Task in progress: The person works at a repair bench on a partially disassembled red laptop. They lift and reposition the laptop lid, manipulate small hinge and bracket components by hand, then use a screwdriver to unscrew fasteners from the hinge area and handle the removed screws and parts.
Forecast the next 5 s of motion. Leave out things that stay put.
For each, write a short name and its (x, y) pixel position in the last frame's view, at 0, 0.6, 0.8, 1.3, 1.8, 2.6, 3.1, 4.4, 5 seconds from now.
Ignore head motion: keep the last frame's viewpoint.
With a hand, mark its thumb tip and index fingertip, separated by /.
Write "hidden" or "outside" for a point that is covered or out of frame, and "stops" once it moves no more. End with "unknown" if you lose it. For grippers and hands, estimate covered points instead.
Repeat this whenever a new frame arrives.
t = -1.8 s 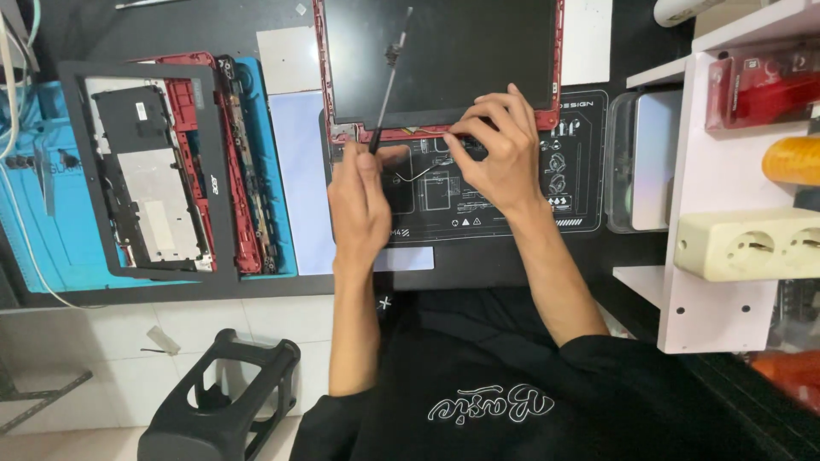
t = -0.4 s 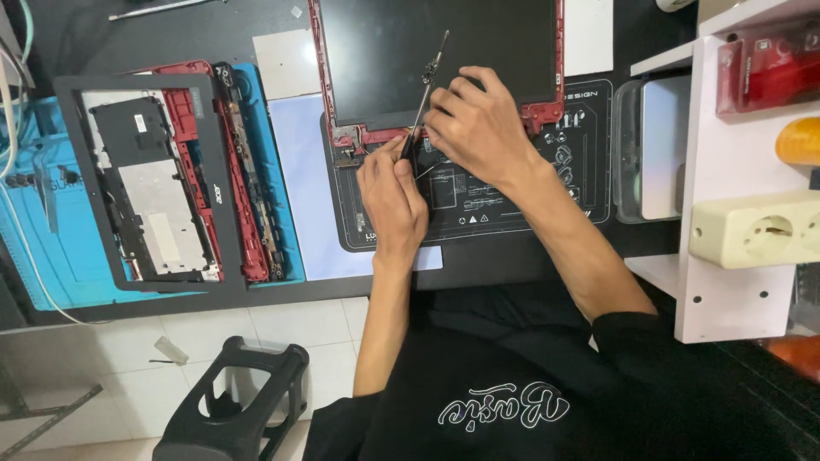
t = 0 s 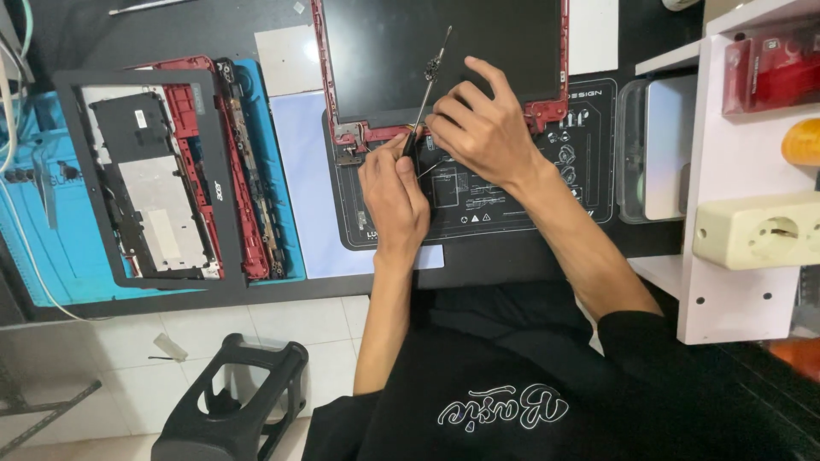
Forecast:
left hand: (404, 156)/(408, 141) (403, 155)/(408, 144) (401, 154)/(407, 139) (401, 153)/(407, 137) (409, 153)/(413, 129) (419, 148)/(410, 119) (420, 149)/(411, 118) (417, 151)/(412, 121) (417, 151)/(416, 138)
right hand: (431, 131)/(436, 121) (431, 128)/(439, 125) (430, 127)/(436, 124) (430, 122)/(436, 120) (432, 107)/(441, 96) (429, 114)/(441, 103) (439, 119)/(442, 100) (441, 117)/(440, 96) (448, 145)/(441, 124)

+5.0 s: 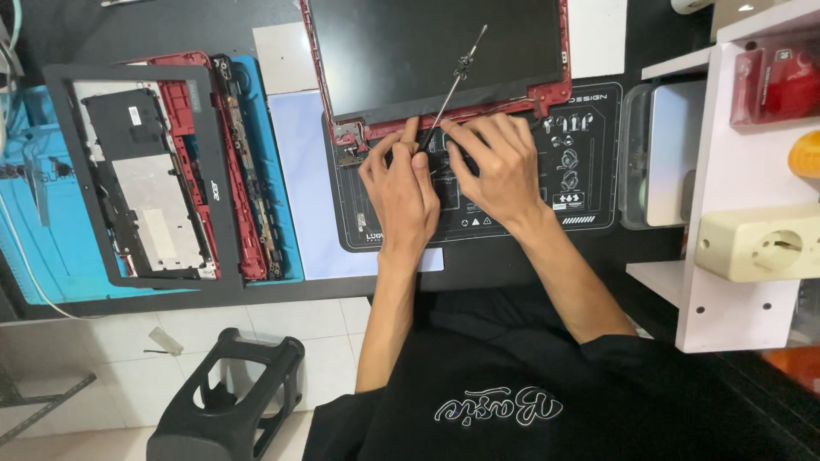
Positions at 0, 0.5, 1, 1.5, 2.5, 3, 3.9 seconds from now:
black-handled screwdriver: (441, 113) (440, 110) (441, 108) (451, 111) (461, 110) (426, 93) (369, 69)
left hand: (421, 151)/(420, 137) (420, 151)/(414, 120) (419, 151)/(413, 119) (426, 150)/(429, 144) (435, 143)/(434, 140) (402, 134)/(397, 101) (359, 118)/(351, 99)
right hand: (452, 145)/(446, 124) (456, 152)/(443, 118) (453, 158)/(438, 111) (451, 161)/(435, 111) (465, 157)/(451, 120) (510, 111)/(520, 72) (516, 106)/(541, 59)

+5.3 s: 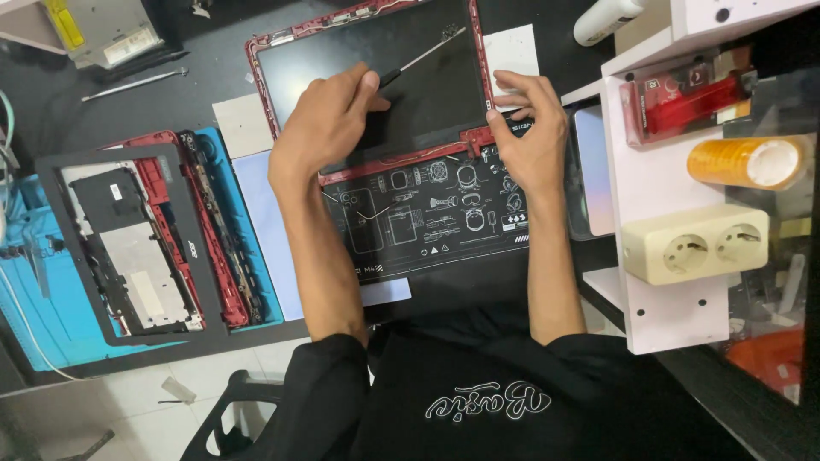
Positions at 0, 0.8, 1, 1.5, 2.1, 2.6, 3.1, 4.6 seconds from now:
black-handled screwdriver: (398, 72) (403, 72) (400, 71) (396, 65) (394, 57) (393, 59) (396, 58) (390, 52)
left hand: (373, 73)/(370, 94) (377, 72)/(374, 82) (372, 70)/(368, 82) (368, 65)/(363, 74) (367, 62)/(358, 50) (365, 60)/(354, 53) (367, 56)/(359, 62) (360, 45)/(352, 61)
right hand: (494, 114)/(499, 74) (472, 64)/(471, 44) (469, 65)/(471, 49) (468, 67)/(470, 56) (471, 63)/(470, 54) (468, 70)/(470, 60) (474, 63)/(476, 54) (488, 47)/(494, 33)

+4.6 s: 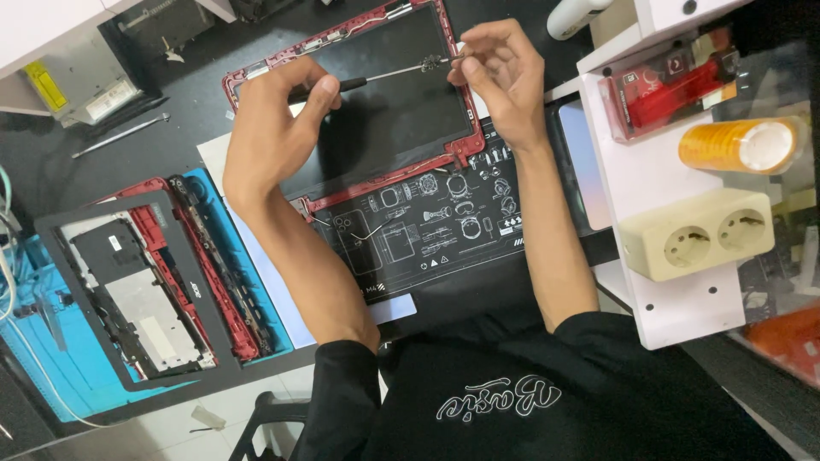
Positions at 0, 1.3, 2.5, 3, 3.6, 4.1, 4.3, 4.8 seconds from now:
black-handled screwdriver: (365, 81) (362, 85) (360, 81) (373, 70) (427, 76) (449, 58) (463, 67) (474, 65)
left hand: (333, 79)/(328, 94) (331, 83)/(326, 97) (336, 84)/(323, 77) (348, 69)/(327, 60) (439, 69)/(421, 60) (482, 71)/(462, 57) (494, 80)/(471, 66) (480, 81)/(487, 47)
right hand: (465, 59)/(469, 44) (456, 72)/(467, 59) (450, 81)/(461, 68) (454, 80)/(463, 67) (498, 51)/(485, 20) (496, 48)/(484, 20) stops

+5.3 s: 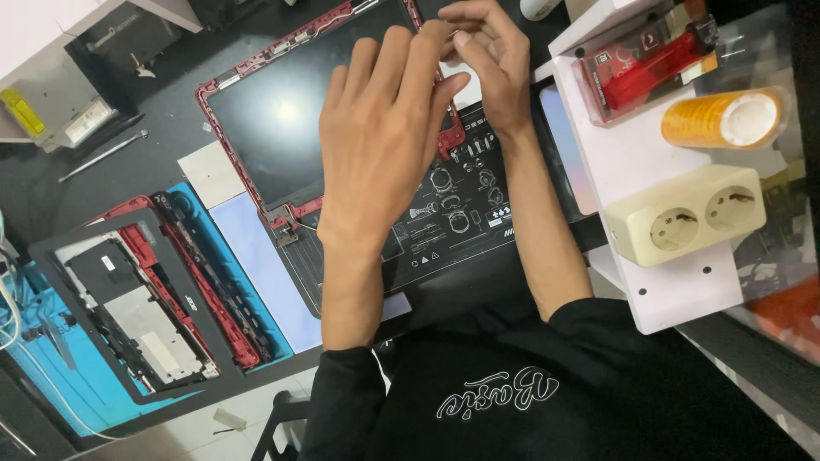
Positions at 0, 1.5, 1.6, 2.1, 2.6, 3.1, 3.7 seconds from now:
left hand: (452, 70)/(439, 28) (486, 92)/(493, 54) (477, 92)/(482, 54) (459, 87)/(471, 60) (460, 85)/(461, 71) (462, 73)/(458, 51) (465, 78)/(474, 47)
right hand: (461, 37)/(448, 14) (474, 27)/(463, 15) (476, 24)/(464, 23) (468, 38)/(469, 47) (480, 29)/(462, 28) stops

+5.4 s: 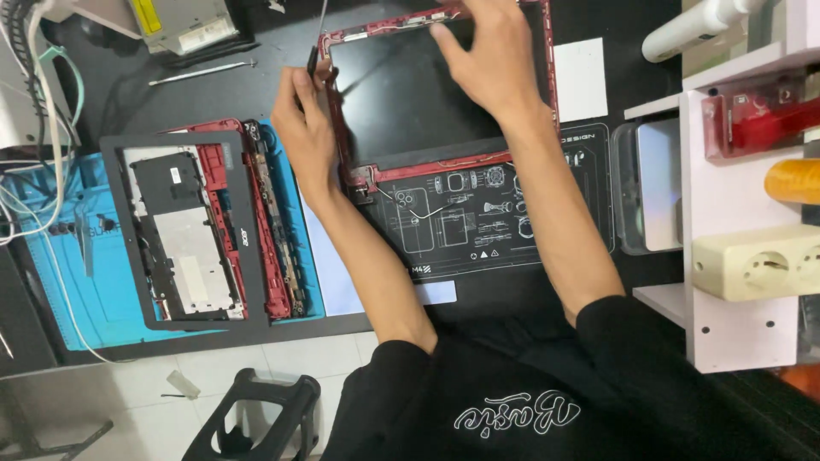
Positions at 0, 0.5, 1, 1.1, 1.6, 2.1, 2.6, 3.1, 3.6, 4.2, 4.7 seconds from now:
black-handled screwdriver: (316, 45) (307, 45) (302, 41) (306, 34) (495, 50) (497, 55) (478, 47) (483, 53) (475, 51) (476, 51) (484, 62)
small metal laptop hinge: hidden hidden hidden (384, 8) (519, 105) (521, 87) (515, 85) (518, 91) (516, 94) (518, 93) (524, 86)
left hand: (298, 69)/(318, 81) (295, 71)/(308, 81) (297, 65)/(302, 72) (308, 61)/(312, 66) (500, 84)/(495, 75) (509, 77)/(500, 81) (500, 69)/(495, 76) (503, 74)/(494, 86) stops

